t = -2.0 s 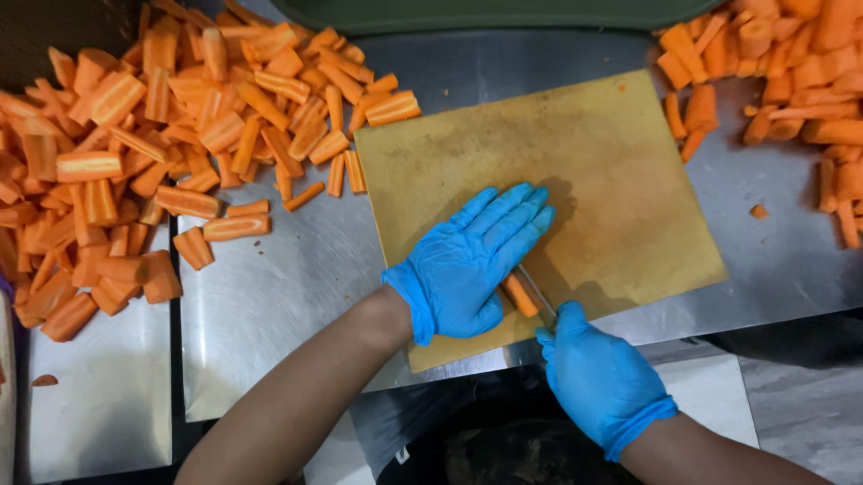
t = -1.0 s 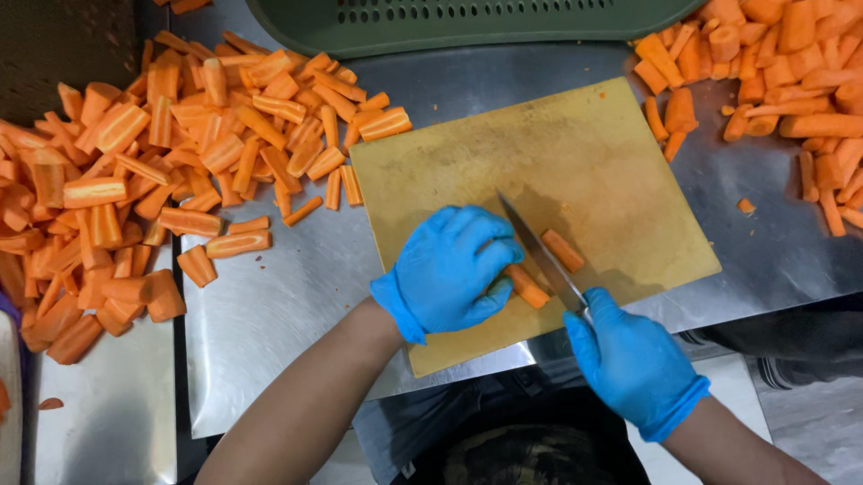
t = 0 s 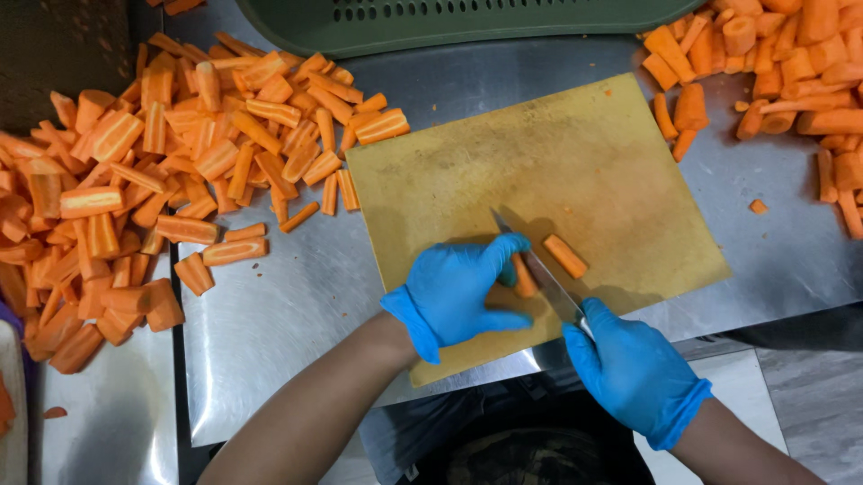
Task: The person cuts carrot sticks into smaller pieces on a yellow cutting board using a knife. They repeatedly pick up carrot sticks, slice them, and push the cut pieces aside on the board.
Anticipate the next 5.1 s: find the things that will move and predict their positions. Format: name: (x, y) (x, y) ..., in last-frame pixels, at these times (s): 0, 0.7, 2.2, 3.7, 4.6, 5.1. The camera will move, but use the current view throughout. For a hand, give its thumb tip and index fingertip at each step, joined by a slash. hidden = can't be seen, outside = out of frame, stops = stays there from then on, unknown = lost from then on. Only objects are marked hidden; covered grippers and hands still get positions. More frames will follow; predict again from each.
kitchen knife: (553, 287) (540, 279) (528, 280) (686, 117) (527, 294) (531, 296)
stubby carrot chunk: (690, 106) (690, 106) (690, 106) (632, 173) (518, 305) (519, 307)
left hand: (519, 315)/(517, 249) (508, 284)/(517, 262) (489, 264)/(505, 220) (479, 254)/(476, 199) (515, 333)/(540, 286) (519, 313)/(529, 299)
right hand: (571, 334)/(584, 322) (552, 330)/(568, 312) (543, 316)/(568, 305) (653, 196)/(666, 188) (560, 340)/(575, 322) (564, 344)/(582, 335)

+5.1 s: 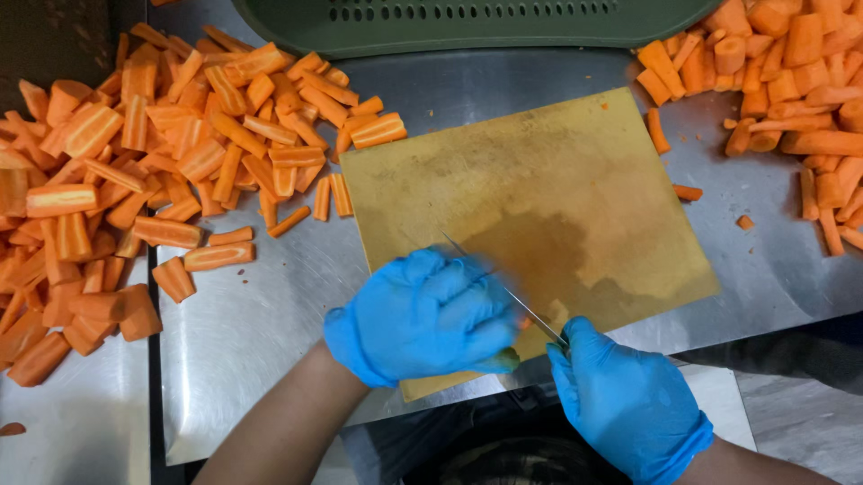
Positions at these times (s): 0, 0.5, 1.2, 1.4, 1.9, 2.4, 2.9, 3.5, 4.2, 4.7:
kitchen knife: (523, 306) (534, 328) (535, 320) (523, 321) (532, 323) (522, 305) (552, 276) (590, 240) (595, 232) (720, 154)
stubby carrot chunk: (522, 323) (520, 316) (519, 325) (519, 318) (521, 315) (522, 314) (498, 270) (473, 224) hidden hidden
left hand: (513, 325)/(525, 311) (501, 347)/(538, 270) (525, 348)/(561, 256) (509, 350)/(555, 251) (517, 348)/(562, 246) (524, 338)/(545, 238) (514, 330)/(543, 309) (501, 310)/(510, 266) (265, 166)/(256, 147) (366, 197)/(381, 148)
right hand: (555, 356)/(574, 346) (542, 354)/(560, 341) (547, 362)/(564, 339) (546, 360)/(568, 350) (547, 360)/(570, 356) (539, 346)/(562, 333) (533, 349)/(540, 336) (619, 282)/(631, 284) (622, 268)/(633, 265) (699, 200)/(722, 200)

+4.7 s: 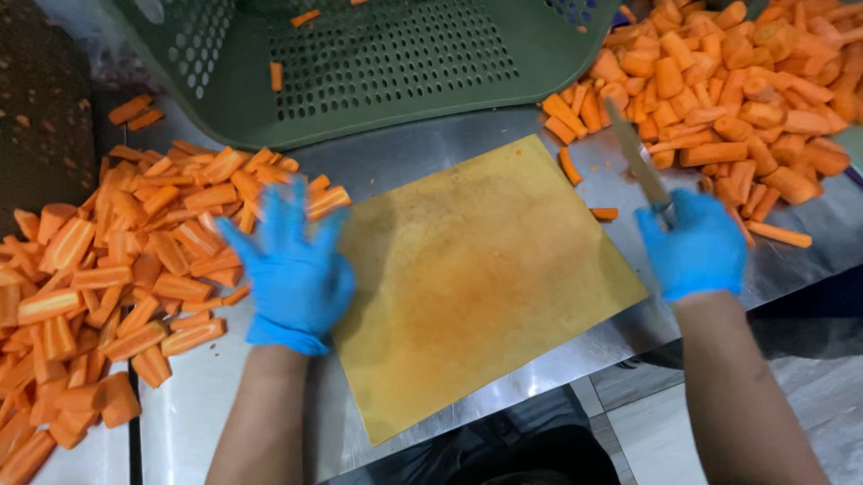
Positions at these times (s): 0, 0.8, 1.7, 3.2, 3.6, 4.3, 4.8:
kitchen knife: (645, 172) (643, 175) (507, 260) (534, 250) (501, 306) (495, 310) (502, 323)
tapered carrot chunk: hidden (656, 235) (461, 306) (467, 316) (477, 325) (484, 326) (476, 334)
left hand: (333, 261)/(340, 215) (405, 291)/(408, 244) (446, 319)/(461, 283) (461, 342)/(474, 299) (460, 351)/(475, 314) (461, 359)/(443, 337) (477, 343)/(478, 272)
right hand: (637, 215)/(659, 212) (648, 220)/(672, 209) (541, 271)/(550, 249) (555, 287)/(553, 265) (530, 341)/(538, 319) (538, 342)/(543, 328) (525, 346)/(529, 331)

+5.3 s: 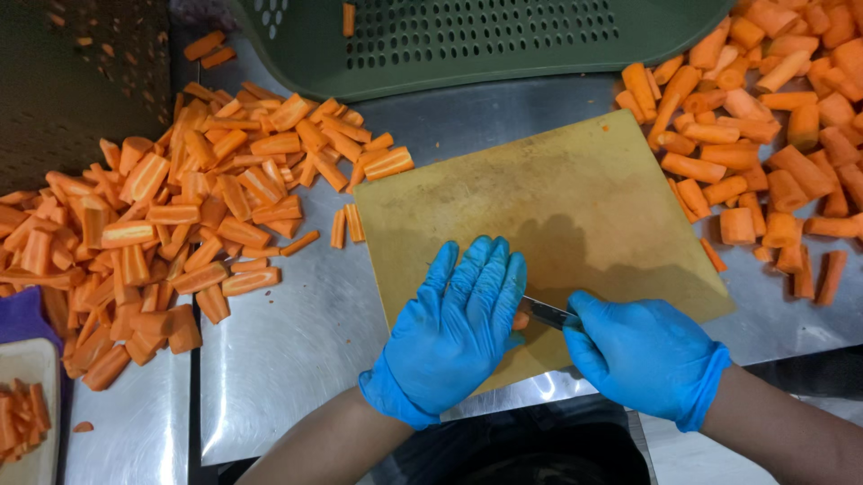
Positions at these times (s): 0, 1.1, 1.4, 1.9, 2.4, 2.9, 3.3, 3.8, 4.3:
kitchen knife: (539, 310) (525, 311) (524, 282) (508, 305) (524, 320) (517, 325) (518, 338) (558, 279) (597, 222)
tapered carrot chunk: (520, 319) (503, 311) (503, 307) (508, 315) (510, 326) (506, 325) (510, 334) hidden hidden
wide carrot slice: hidden (520, 256) (520, 256) (520, 256) (520, 256) (520, 256) (520, 256) (511, 220) (505, 194)
left hand: (516, 317)/(513, 258) (509, 339)/(492, 274) (510, 330)/(496, 300) (512, 338)/(500, 304) (508, 355)/(549, 252) (509, 346)/(539, 259) (524, 363)/(547, 275) (532, 347)/(557, 293) (482, 239)/(487, 231)
right hand: (572, 335)/(579, 319) (559, 335)/(562, 321) (555, 322)/(570, 310) (542, 336)/(563, 332) (540, 340)/(556, 328) (538, 346)/(552, 337) (541, 368)/(552, 345) (534, 347)/(531, 326) (601, 262)/(607, 275)

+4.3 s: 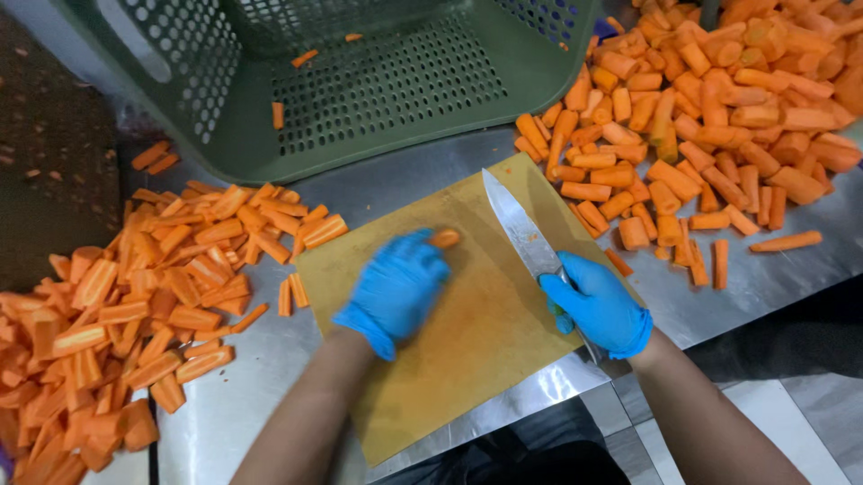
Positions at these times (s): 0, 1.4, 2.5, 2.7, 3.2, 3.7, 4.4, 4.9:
kitchen knife: (534, 249) (699, 146) (501, 315) (503, 312) (518, 336) (515, 347) (513, 322) (518, 343)
thick carrot chunk: hidden hidden (493, 331) (491, 332) (485, 341) (483, 340) (478, 346) (492, 350)
left hand: (433, 283)/(437, 275) (402, 267)/(396, 238) (487, 359)/(494, 331) (492, 361)/(490, 329) (502, 350)/(513, 279) (501, 389)/(500, 282) (509, 378)/(483, 262) (495, 353)/(493, 290)
right hand: (546, 284)/(555, 296) (698, 180)/(721, 165) (535, 352)/(545, 331) (531, 353)/(545, 339) (529, 363)/(547, 351) (524, 374)/(542, 366) (532, 347)/(548, 335) (539, 363)/(546, 345)

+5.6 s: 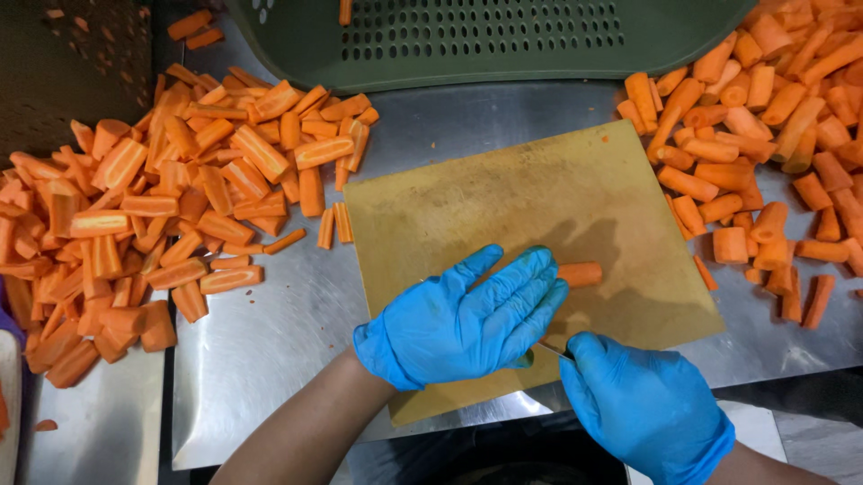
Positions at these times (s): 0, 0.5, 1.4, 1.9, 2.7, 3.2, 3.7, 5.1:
kitchen knife: (549, 348) (550, 348) (530, 330) (536, 285) (530, 275) (545, 279) (546, 280) (512, 284)
thick carrot chunk: hidden hidden (520, 351) (506, 313) (526, 294) (528, 290) (531, 293) (506, 291)
left hand: (530, 345)/(552, 288) (525, 360)/(550, 284) (532, 382)/(546, 253) (521, 330)/(511, 291) (514, 311)/(522, 285) (519, 302)/(518, 272) (524, 309)/(507, 284) (517, 240)/(534, 178)
right hand: (567, 367)/(588, 363) (579, 366)/(592, 366) (558, 359)/(565, 341) (554, 331)/(568, 318) (548, 315)/(559, 294) (553, 328)/(573, 316) (556, 332)/(575, 316) (529, 320)/(542, 315)

